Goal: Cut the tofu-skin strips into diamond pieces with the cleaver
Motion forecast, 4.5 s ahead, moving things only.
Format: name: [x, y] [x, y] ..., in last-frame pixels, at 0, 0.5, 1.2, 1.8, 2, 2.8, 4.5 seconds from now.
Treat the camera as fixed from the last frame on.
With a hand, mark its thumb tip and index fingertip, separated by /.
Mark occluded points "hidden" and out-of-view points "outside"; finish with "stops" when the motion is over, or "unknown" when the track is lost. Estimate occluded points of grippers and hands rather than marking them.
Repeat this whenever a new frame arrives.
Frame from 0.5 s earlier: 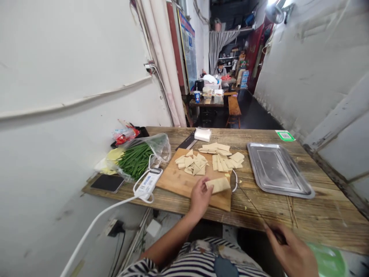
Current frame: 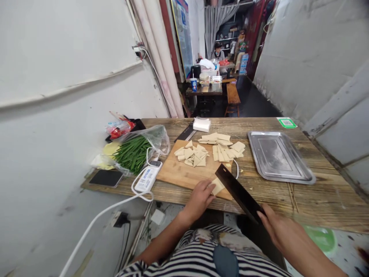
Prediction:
dark-bladed cleaver: [242, 196] [240, 197] [240, 195] [262, 196] [263, 198] [250, 195] hidden
beige tofu-skin strip stack: [218, 185] [217, 188] [217, 187] [224, 178] [225, 180] [216, 182] [215, 182]
left hand: [214, 196]/[217, 186] [216, 198]/[218, 190] [216, 198]/[217, 190] [221, 181]/[222, 178] [225, 188]/[227, 174] [218, 196]/[214, 174] [215, 191]/[217, 186]
right hand: [262, 213]/[258, 213] [261, 213]/[260, 215] [259, 207]/[261, 212] [279, 219]/[278, 219] [279, 221]/[276, 222] [267, 213]/[266, 219] unknown

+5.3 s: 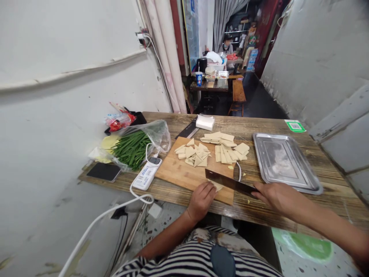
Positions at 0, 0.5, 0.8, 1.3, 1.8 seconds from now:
dark-bladed cleaver: [234, 185] [232, 191] [232, 186] [233, 169] [225, 182]
beige tofu-skin strip stack: [217, 185] [215, 184] [215, 185] [209, 167] [208, 164]
left hand: [215, 195]/[218, 189] [216, 194]/[217, 190] [215, 193]/[217, 189] [205, 166]/[206, 166] [210, 169]/[213, 155]
right hand: [254, 192]/[258, 195] [253, 200]/[257, 204] [256, 199]/[261, 203] [253, 178]/[256, 181] [248, 187]/[246, 185]

